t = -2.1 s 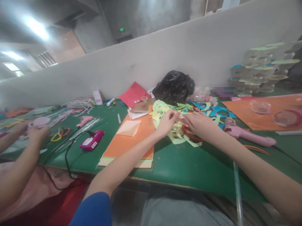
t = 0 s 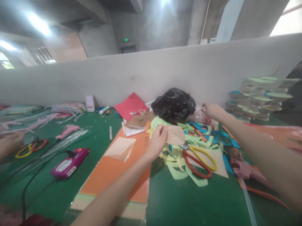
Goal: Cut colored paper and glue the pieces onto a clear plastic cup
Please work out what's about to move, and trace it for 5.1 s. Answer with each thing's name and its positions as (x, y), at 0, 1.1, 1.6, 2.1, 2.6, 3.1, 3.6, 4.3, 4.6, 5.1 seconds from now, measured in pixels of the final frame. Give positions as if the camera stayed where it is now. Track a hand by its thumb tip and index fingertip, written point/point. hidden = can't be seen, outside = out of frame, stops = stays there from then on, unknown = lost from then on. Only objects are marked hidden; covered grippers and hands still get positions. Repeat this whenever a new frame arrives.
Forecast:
peach paper cutout: (175, 135) (172, 133) (168, 130) (164, 133) (163, 148) hidden hidden hidden hidden hidden
clear plastic cup: hidden hidden (203, 107) (186, 136) (173, 165) (176, 165) (175, 169) (175, 168) (175, 163) (179, 158)
left hand: (167, 125)/(166, 133) (163, 124)/(163, 132) (159, 122)/(159, 131) (162, 124)/(157, 130) (168, 136)/(170, 137) (180, 141)/(183, 143) (180, 141)/(181, 140) (177, 136)/(180, 139) (177, 137)/(179, 143) (180, 155)/(174, 150)

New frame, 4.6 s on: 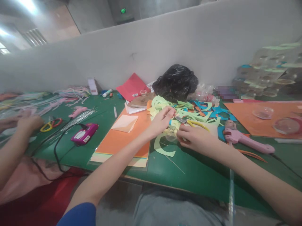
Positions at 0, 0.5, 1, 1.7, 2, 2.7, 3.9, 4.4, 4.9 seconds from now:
clear plastic cup: (172, 134) (175, 129) (175, 125) (176, 119) (178, 120) (177, 116) (180, 119) stops
pink hot glue gun: (242, 137) (242, 137) (242, 137) (242, 137) (235, 136) (240, 121) (218, 131) stops
left hand: (174, 110)/(175, 116) (175, 125)/(171, 124) (179, 133)/(179, 123) (178, 124)/(176, 113) (179, 126)/(178, 114) (179, 122)/(175, 112) (184, 126)/(178, 116) stops
right hand: (180, 138)/(182, 141) (180, 139)/(182, 133) (183, 130)/(184, 133) unknown

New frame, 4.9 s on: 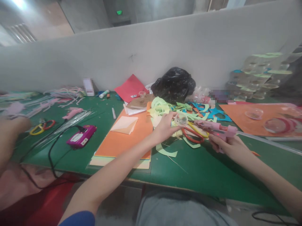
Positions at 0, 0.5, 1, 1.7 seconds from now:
pink hot glue gun: (219, 131) (221, 129) (225, 128) hidden

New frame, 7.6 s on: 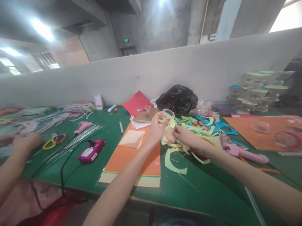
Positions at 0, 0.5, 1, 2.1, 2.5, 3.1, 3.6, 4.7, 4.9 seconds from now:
peach paper cutout: (169, 136) (200, 122) (194, 130) (193, 129) (190, 127) (188, 128) (189, 128) (192, 132) (193, 133)
clear plastic cup: (167, 116) (175, 122) (184, 132) (186, 131) (184, 130) (183, 130) (184, 130) (187, 132) (189, 133)
left hand: (170, 118)/(165, 113) (177, 124)/(173, 118) (188, 135)/(185, 126) (192, 136)/(188, 128) (188, 133)/(186, 126) (189, 133)/(186, 126) (190, 134)/(186, 127) (193, 138)/(187, 129) (194, 140)/(189, 129)
right hand: (175, 133)/(175, 135) (205, 117)/(201, 119) (198, 120)/(198, 122) (198, 124)/(194, 125) (191, 135)/(185, 122) (186, 139)/(185, 121) (189, 136)/(185, 121) (200, 126)/(183, 126) (202, 121)/(183, 124)

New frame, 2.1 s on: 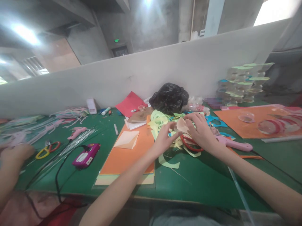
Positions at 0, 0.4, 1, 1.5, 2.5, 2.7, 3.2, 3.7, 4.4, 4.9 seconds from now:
peach paper cutout: (182, 126) (179, 124) (178, 125) (178, 125) (181, 129) (183, 130) (184, 131) (183, 131) (183, 131) (176, 151)
clear plastic cup: (176, 128) (174, 127) (174, 128) (174, 127) (177, 129) (179, 130) (180, 131) (180, 131) (180, 131) (175, 148)
left hand: (182, 132)/(179, 125) (178, 130)/(176, 124) (179, 130)/(176, 124) (180, 131)/(176, 124) (183, 134)/(177, 126) (184, 136)/(179, 126) (184, 136)/(182, 125) (182, 135)/(181, 126) (182, 136)/(181, 128) (175, 148)/(176, 147)
right hand: (186, 121)/(183, 122) (180, 131)/(175, 120) (177, 136)/(175, 119) (178, 133)/(175, 119) (188, 122)/(173, 124) (190, 117)/(173, 122) (191, 117)/(173, 124) (191, 117)/(174, 126) (194, 116)/(180, 120) (196, 113)/(187, 120)

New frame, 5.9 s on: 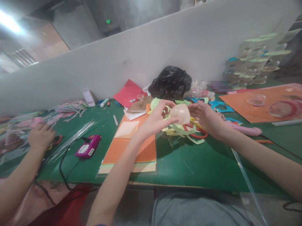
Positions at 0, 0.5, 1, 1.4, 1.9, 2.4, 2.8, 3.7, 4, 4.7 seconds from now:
peach paper cutout: (181, 114) (182, 114) (178, 105) (187, 112) (178, 117) (179, 115) (177, 114) (176, 114) (177, 114) (179, 117)
clear plastic cup: (178, 114) (179, 114) (174, 110) (182, 115) hidden hidden hidden hidden hidden hidden
left hand: (178, 119)/(176, 108) (181, 120)/(184, 110) (176, 113)/(170, 104) (189, 124)/(181, 108) (178, 115)/(177, 112) (176, 114)/(176, 109) (175, 113)/(175, 109) (174, 112)/(174, 108) (174, 112)/(174, 108) (178, 115)/(177, 110)
right hand: (194, 101)/(188, 109) (185, 110)/(176, 112) (188, 107)/(178, 115) (184, 113)/(182, 116) (184, 115)/(187, 121) (187, 108)/(187, 115) (187, 110)/(191, 116) (187, 109)/(192, 113) (190, 109)/(196, 120) (184, 114)/(188, 120)

